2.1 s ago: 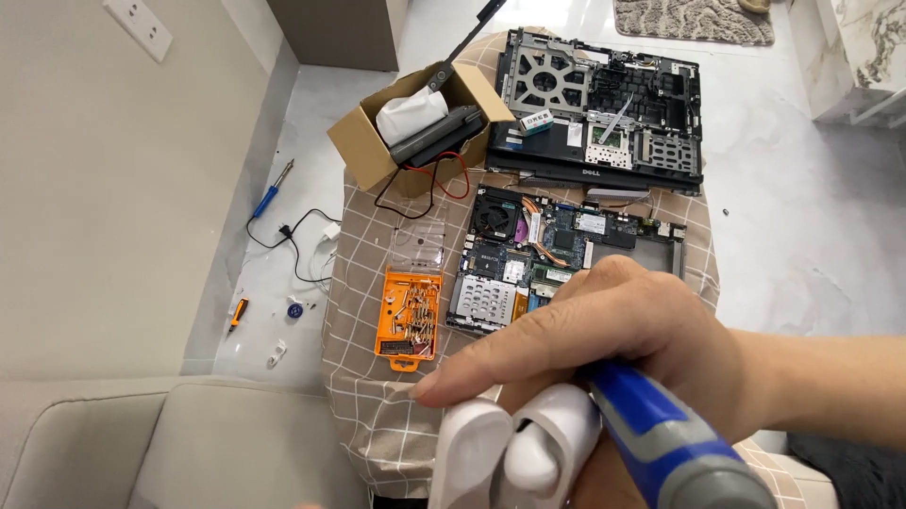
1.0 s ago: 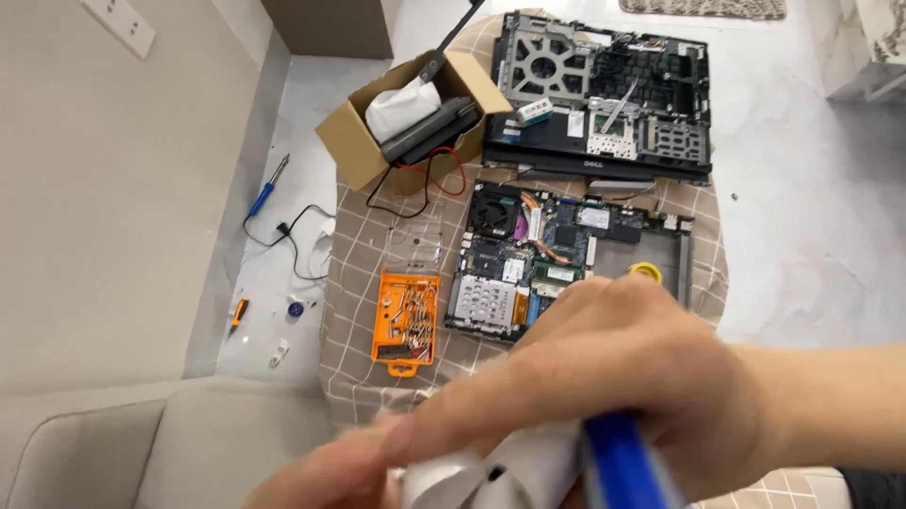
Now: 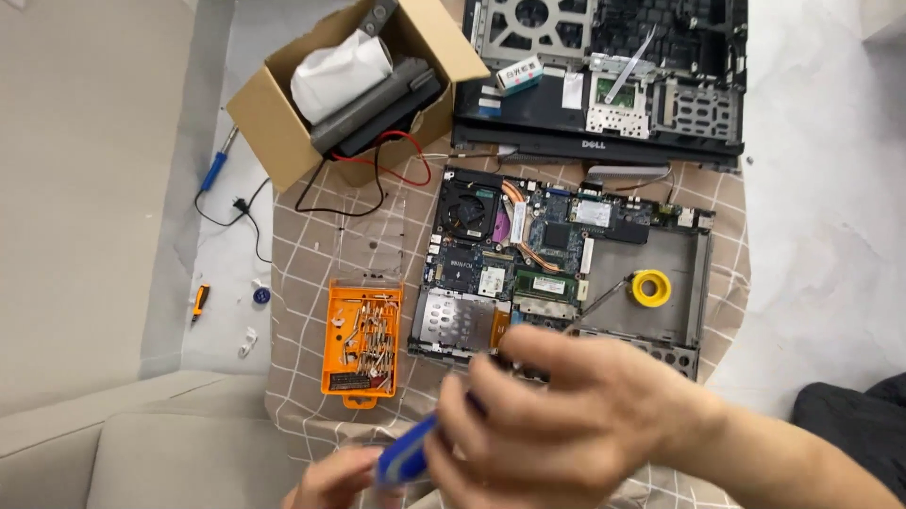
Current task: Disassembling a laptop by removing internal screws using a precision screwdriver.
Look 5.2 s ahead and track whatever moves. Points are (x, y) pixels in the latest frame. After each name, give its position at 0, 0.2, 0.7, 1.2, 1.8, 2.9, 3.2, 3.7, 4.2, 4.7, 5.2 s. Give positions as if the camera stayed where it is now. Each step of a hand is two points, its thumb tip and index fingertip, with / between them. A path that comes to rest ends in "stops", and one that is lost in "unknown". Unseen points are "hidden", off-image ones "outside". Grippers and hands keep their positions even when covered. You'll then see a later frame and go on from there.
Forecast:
blue and gray screwdriver: (422, 441) (444, 403) (309, 262) (347, 256) (377, 315) (406, 319) (387, 356) (413, 350) (439, 345) (416, 352) (339, 376)
right hand: (444, 410)/(434, 414) (428, 377)/(406, 387) (499, 259)/(505, 239) (462, 314)/(473, 263) (452, 319)/(456, 279) (440, 333)/(440, 321) (445, 338)/(442, 326) (447, 340)/(449, 319) (444, 335)/(438, 322) (438, 340)/(440, 329) (509, 333)/(521, 318)

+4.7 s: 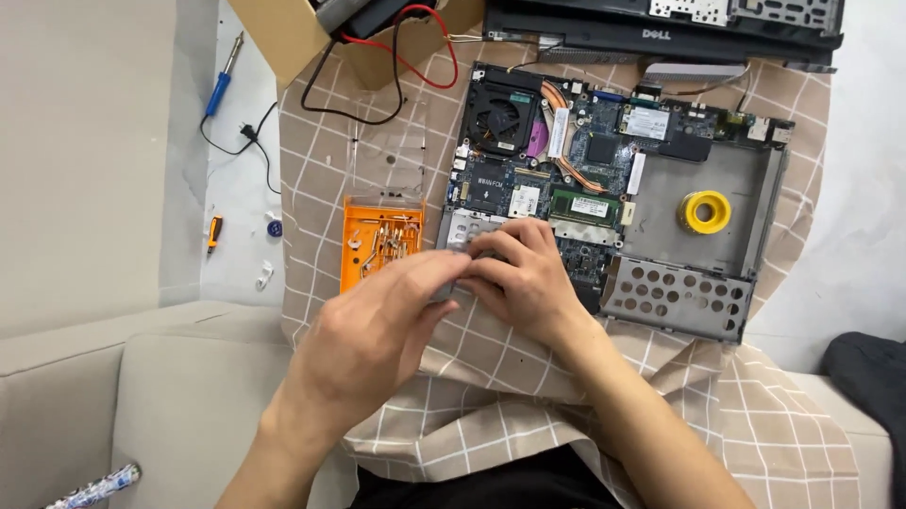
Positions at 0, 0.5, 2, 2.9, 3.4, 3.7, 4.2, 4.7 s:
blue and gray screwdriver: (444, 290) (356, 314) (416, 283) hidden hidden (444, 276) hidden hidden
left hand: (448, 312)/(458, 263) (339, 336)/(218, 309) (430, 298)/(401, 261) (452, 304)/(445, 271) (455, 316)/(489, 265) (462, 312)/(479, 276) (461, 314)/(474, 276) (441, 317)/(459, 280)
right hand: (465, 280)/(467, 269) (551, 274)/(568, 256) (471, 297)/(469, 247) (465, 282)/(462, 273) (468, 277)/(464, 258) (462, 283)/(462, 269) stops

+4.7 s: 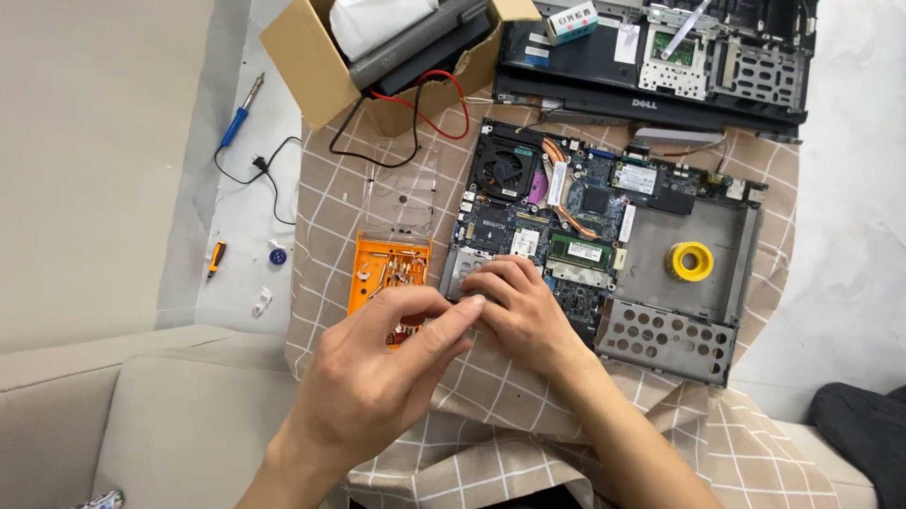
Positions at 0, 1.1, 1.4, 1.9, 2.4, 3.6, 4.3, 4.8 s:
blue and gray screwdriver: hidden (366, 325) (354, 351) (474, 390) (476, 373) (339, 289) (368, 291) (372, 286)
left hand: (456, 341)/(475, 306) (347, 346)/(334, 312) (307, 393)/(287, 346) (433, 428)/(351, 405) (449, 410)/(376, 374) (342, 308)/(249, 271) (369, 308)/(271, 266) (400, 299)/(343, 248)
right hand: (467, 315)/(466, 300) (468, 320)/(462, 312) (533, 301)/(531, 292) (735, 346)/(718, 322) (716, 332)/(695, 311) (509, 325)/(515, 264) (504, 318)/(520, 259) (493, 316)/(515, 252)

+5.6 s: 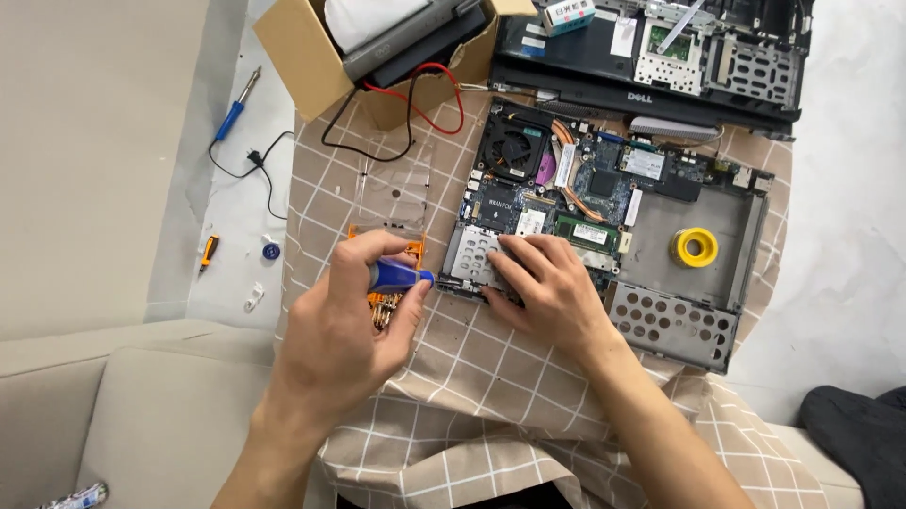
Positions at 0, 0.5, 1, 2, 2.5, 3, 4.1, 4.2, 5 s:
blue and gray screwdriver: (402, 277) (396, 271) (408, 268) (420, 282) (435, 291) (444, 294) (448, 306) (448, 304) (445, 266)
left hand: (420, 294)/(393, 237) (410, 291)/(386, 239) (420, 287)/(402, 235) (436, 291)/(411, 255) (458, 322)/(450, 286) (468, 324)/(463, 288) (475, 324)/(474, 307) (473, 323)/(473, 302) (466, 291)/(498, 244)
right hand: (491, 284)/(491, 250) (491, 302)/(463, 279) (483, 304)/(467, 279) (492, 297)/(482, 282) (487, 300)/(480, 283) (488, 301)/(480, 286) (489, 299)/(483, 285) (489, 300)/(483, 286) (478, 303)/(457, 279)

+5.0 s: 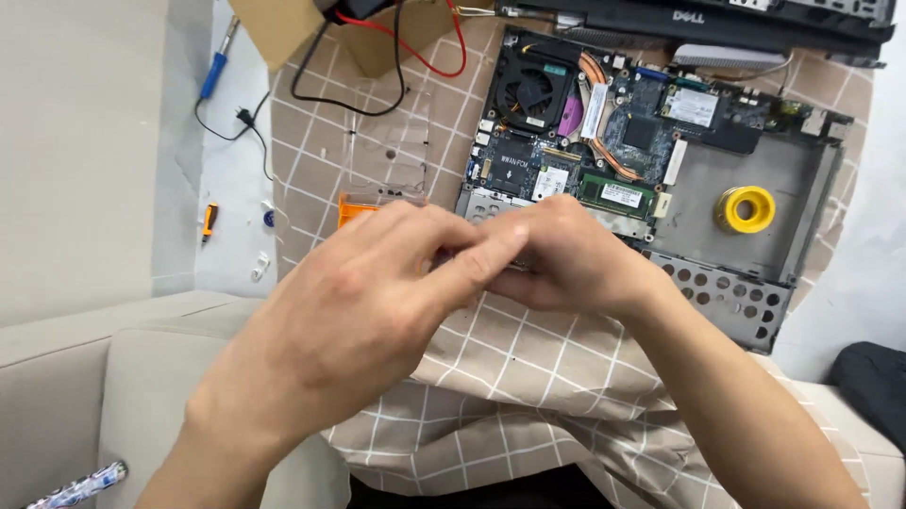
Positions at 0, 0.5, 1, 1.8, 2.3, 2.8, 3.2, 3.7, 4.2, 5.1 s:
blue and gray screwdriver: (444, 257) hidden hidden (536, 277) (512, 289) (321, 311) (336, 264) (422, 293) (417, 288) (312, 284)
left hand: (474, 290)/(516, 226) (470, 317)/(486, 293) (461, 288)/(470, 274) (478, 310)/(476, 300) (466, 299)/(461, 306) (266, 340)/(279, 282) (330, 283)/(312, 244) (437, 312)/(411, 280) (432, 302)/(403, 273) (226, 285)/(210, 235)
right hand: (491, 287)/(464, 261) (494, 278)/(468, 261) (483, 287)/(482, 272) (496, 294)/(494, 262) (469, 308)/(488, 291) (491, 282)/(478, 260) (488, 262)/(472, 246) (496, 252)/(501, 244) (539, 255)/(531, 247) (511, 329)/(514, 292)

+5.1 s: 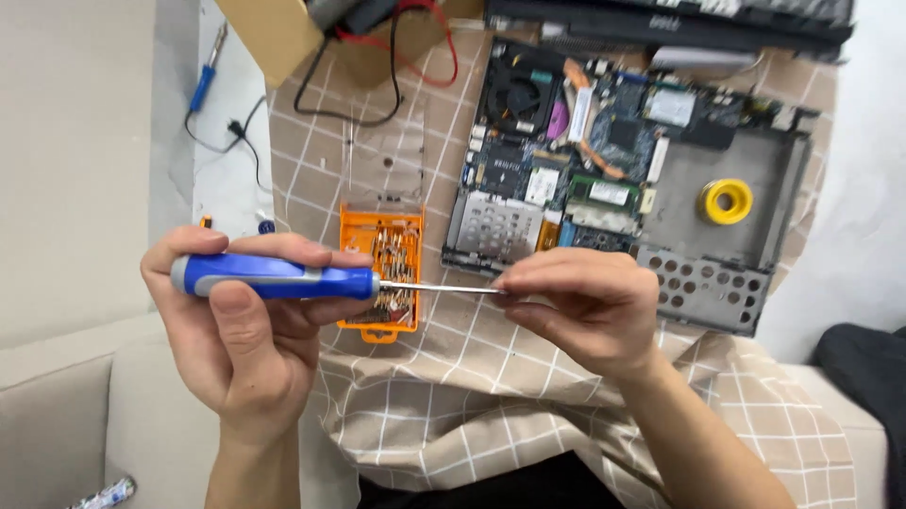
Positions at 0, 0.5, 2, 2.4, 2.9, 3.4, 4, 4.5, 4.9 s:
blue and gray screwdriver: (319, 281) (364, 108) (342, 240) (342, 242) (362, 238) (389, 253) (436, 260) (455, 260) hidden
left hand: (238, 285)/(219, 238) (454, 129)/(329, 40) (427, 248)/(419, 228) (420, 247)/(422, 232) (431, 239)/(433, 228) (447, 244)/(450, 240) (469, 255)/(465, 244) (473, 258)/(471, 245) (454, 268)/(460, 256)
right hand: (509, 319)/(510, 283) (551, 139)/(561, 120) (490, 277)/(491, 219) (494, 268)/(490, 224) (483, 254)/(482, 229) (489, 247)/(482, 229) (485, 241)/(482, 238) (488, 244)/(481, 234) (471, 278)/(438, 268)

